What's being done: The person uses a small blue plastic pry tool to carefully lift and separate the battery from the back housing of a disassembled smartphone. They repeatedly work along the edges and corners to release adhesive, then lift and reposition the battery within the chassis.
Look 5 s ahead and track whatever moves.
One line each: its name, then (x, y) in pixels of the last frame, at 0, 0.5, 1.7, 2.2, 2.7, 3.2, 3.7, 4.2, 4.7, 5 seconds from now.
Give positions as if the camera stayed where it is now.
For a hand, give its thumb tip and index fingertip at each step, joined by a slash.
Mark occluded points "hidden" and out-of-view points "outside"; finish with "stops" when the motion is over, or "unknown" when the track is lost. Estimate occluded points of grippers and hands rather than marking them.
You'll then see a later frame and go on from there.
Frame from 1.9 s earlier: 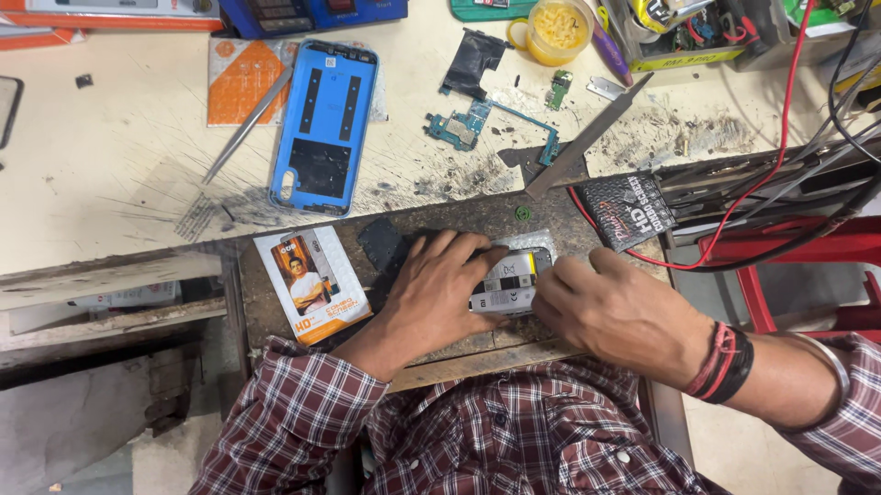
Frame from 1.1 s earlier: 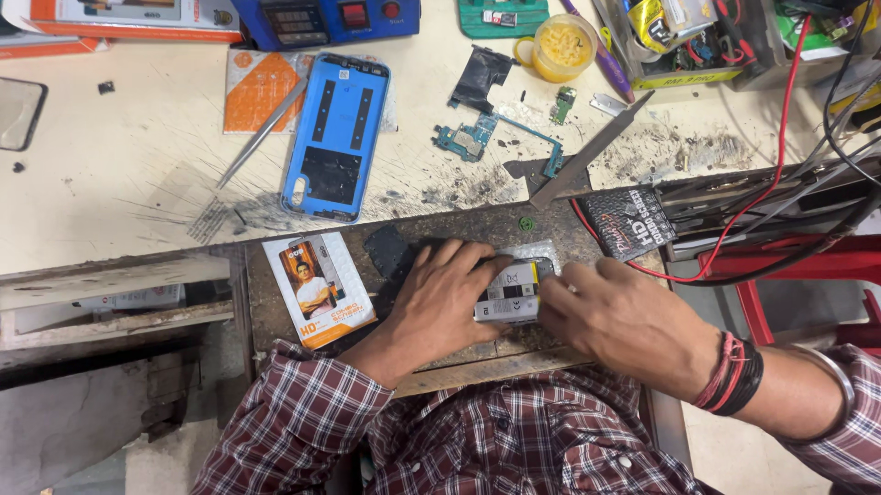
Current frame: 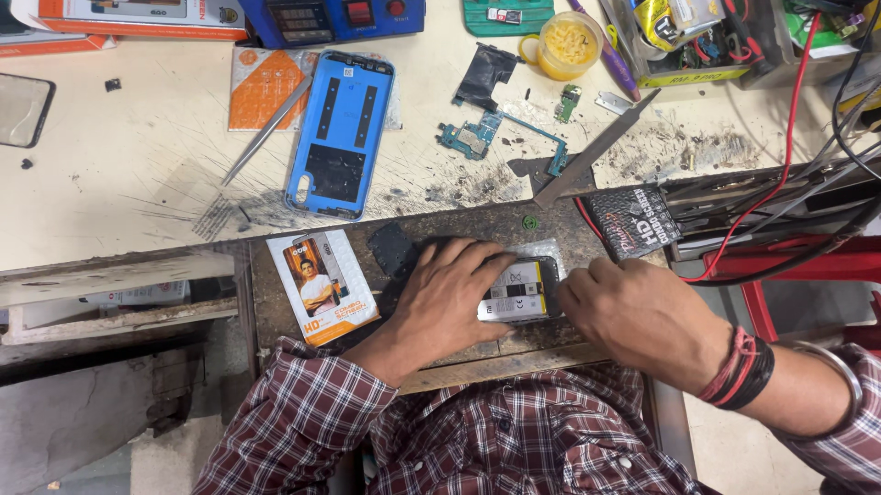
small blue screwdriver: (562, 315) (563, 314) (561, 302) (587, 290) hidden hidden hidden hidden hidden hidden
left hand: (506, 338)/(505, 257) (506, 338)/(504, 259) (513, 309)/(511, 302) (500, 301)/(510, 297) (502, 306)/(505, 296) (503, 300)/(506, 290) (353, 163)/(346, 158) (451, 220)/(445, 203) (514, 308)/(518, 277) (515, 308)/(515, 281)
right hand: (588, 315)/(577, 302) (579, 320)/(580, 298) (586, 310)/(574, 291) (604, 298)/(598, 288) (604, 310)/(588, 297) (598, 291)/(595, 283) (594, 293)/(594, 284) (589, 293)/(577, 279) (585, 297)/(574, 277) (590, 300)/(576, 286)

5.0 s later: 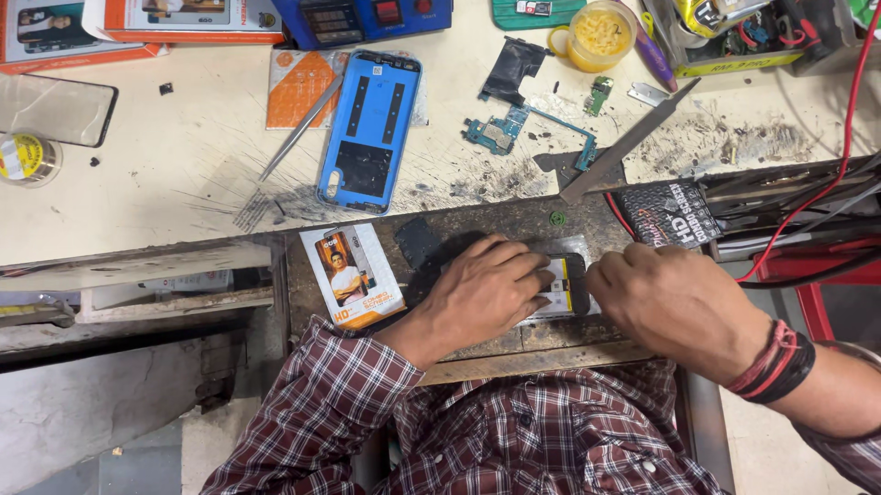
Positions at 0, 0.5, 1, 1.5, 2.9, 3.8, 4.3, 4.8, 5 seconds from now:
small blue screwdriver: hidden hidden (594, 281) (623, 275) hidden (583, 260) hidden hidden hidden
left hand: (541, 305)/(542, 277) (544, 304)/(541, 278) (555, 311)/(554, 278) (541, 291)/(549, 282) (540, 303)/(541, 298) (536, 300)/(542, 293) stops
right hand: (620, 299)/(606, 284) (625, 298)/(607, 287) (642, 304)/(604, 281) (631, 286)/(628, 269) (615, 283)/(617, 276) (614, 280)/(621, 274) (611, 280)/(618, 274) (610, 277)/(615, 268) (609, 278)/(608, 266)

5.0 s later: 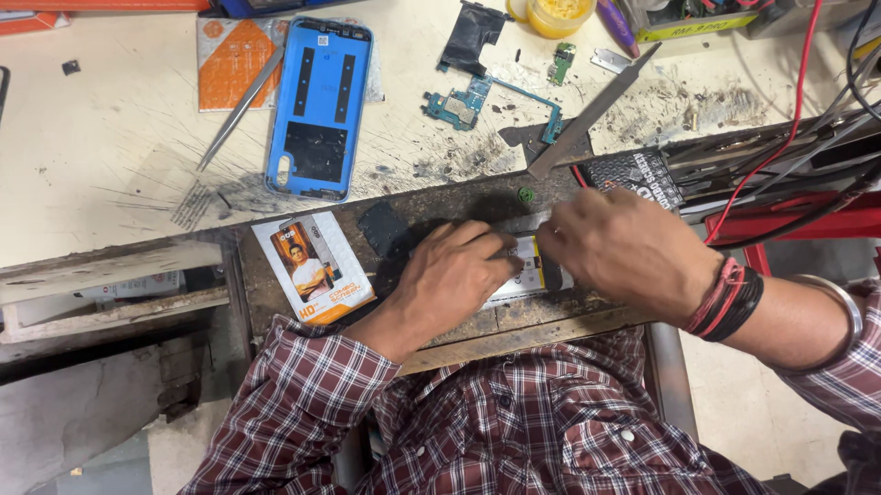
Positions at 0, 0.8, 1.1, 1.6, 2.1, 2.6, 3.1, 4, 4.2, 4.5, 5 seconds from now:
small blue screwdriver: hidden hidden hidden (557, 234) (555, 240) (611, 242) (617, 244) (589, 239) (568, 236) (556, 235) hidden
left hand: (505, 276)/(505, 271) (503, 281)/(508, 273) (503, 279)/(512, 272) (507, 258)/(511, 242) (500, 253)/(502, 242) (341, 140)/(335, 125) (325, 156)/(336, 123) (511, 317)/(506, 240) (508, 318)/(505, 242) (507, 314)/(502, 239) (504, 309)/(502, 236)
right hand: (577, 250)/(575, 238) (586, 252)/(581, 242) (585, 247)/(579, 240) (606, 253)/(567, 238) (570, 249)/(561, 229) (606, 247)/(612, 233) (614, 250)/(616, 235) (612, 249)/(594, 231) (606, 253)/(579, 236) (589, 249)/(592, 241) (584, 240)/(579, 233)

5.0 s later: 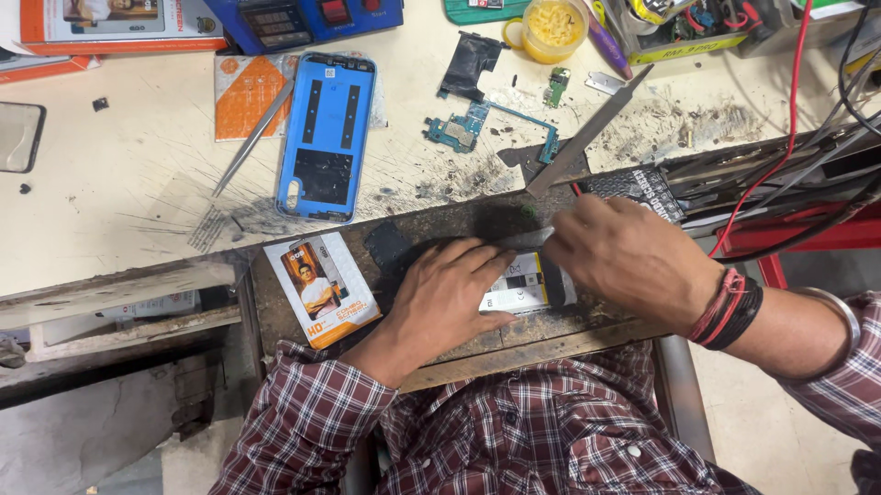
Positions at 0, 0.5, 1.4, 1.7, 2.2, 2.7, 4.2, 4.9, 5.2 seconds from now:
small blue screwdriver: hidden hidden hidden hidden hidden hidden (591, 273) (572, 270) (564, 268)
left hand: (510, 325)/(506, 253) (510, 323)/(505, 252) (508, 324)/(504, 253) (509, 325)/(504, 253) (508, 324)/(504, 253) (511, 326)/(507, 253) (508, 297)/(509, 291) stops
right hand: (587, 257)/(582, 249) (587, 258)/(580, 248) (589, 260)/(579, 248) (591, 260)/(580, 249) (591, 260)/(579, 252) (596, 254)/(578, 245) (626, 285)/(603, 273) (610, 271)/(610, 268) (600, 282)/(593, 273)

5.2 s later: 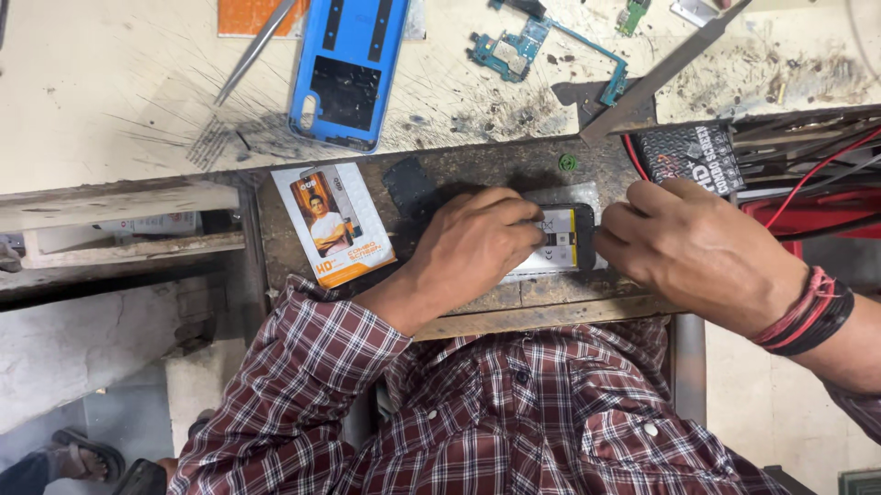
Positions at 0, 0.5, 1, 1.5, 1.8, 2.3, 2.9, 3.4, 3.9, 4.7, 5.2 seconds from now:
small blue screwdriver: (597, 228) (600, 229) (604, 232) (607, 234) (607, 234) (605, 236) (626, 232) (644, 239) (629, 249) (635, 249) (631, 255)
left hand: (535, 250)/(532, 240) (534, 248)/(531, 242) (531, 252)/(532, 244) (533, 253)/(533, 244) (537, 249)/(538, 240) (550, 236)/(549, 224) (400, 107)/(400, 91) (433, 150)/(441, 118) (521, 289)/(538, 210) stops
right hand: (635, 247)/(630, 237) (646, 246)/(634, 233) (652, 245)/(639, 233) (654, 244)/(639, 233) (664, 257)/(626, 233) (621, 249)/(610, 221) (625, 238)/(631, 221) (643, 247)/(644, 225) (655, 264)/(639, 240) (666, 265)/(649, 244) (668, 272)/(645, 249)

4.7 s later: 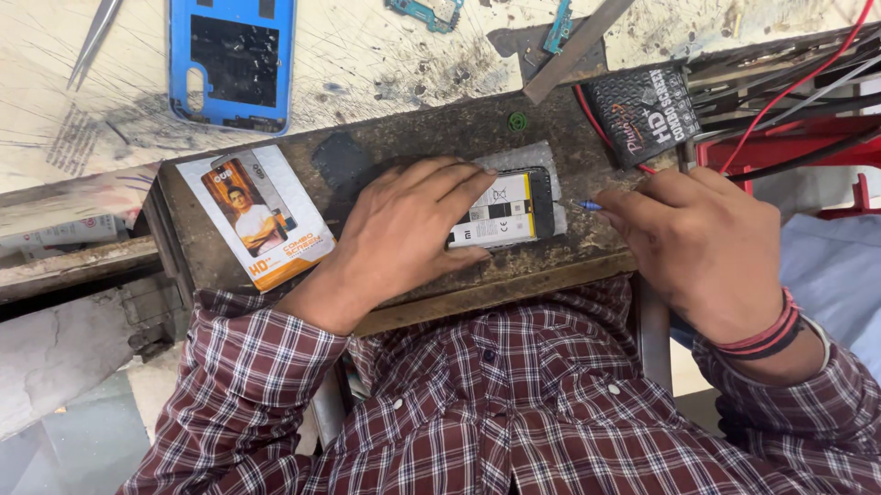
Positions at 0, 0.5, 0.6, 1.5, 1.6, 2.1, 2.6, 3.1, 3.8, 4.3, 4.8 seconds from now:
small blue screwdriver: (591, 206) (586, 214) (583, 213) (561, 208) (558, 208) hidden hidden hidden (541, 204) (595, 236) (585, 239)
left hand: (479, 259)/(484, 172) (482, 260)/(484, 173) (483, 260)/(483, 174) (477, 259)/(481, 174) (476, 258)/(480, 172) (477, 257)/(480, 172) (476, 256)/(478, 173) (475, 257)/(481, 176) (486, 222)/(484, 206) (481, 219)/(480, 212) (480, 224)/(478, 217)
right hand: (622, 220)/(604, 200) (624, 227)/(600, 206) (627, 229)/(596, 206) (597, 228)/(599, 216) (599, 219)/(603, 209) (596, 221)/(592, 208) (598, 224)/(586, 209) (601, 213)/(590, 204) (556, 216)/(551, 194) (616, 244)/(604, 226) (634, 259)/(594, 233)

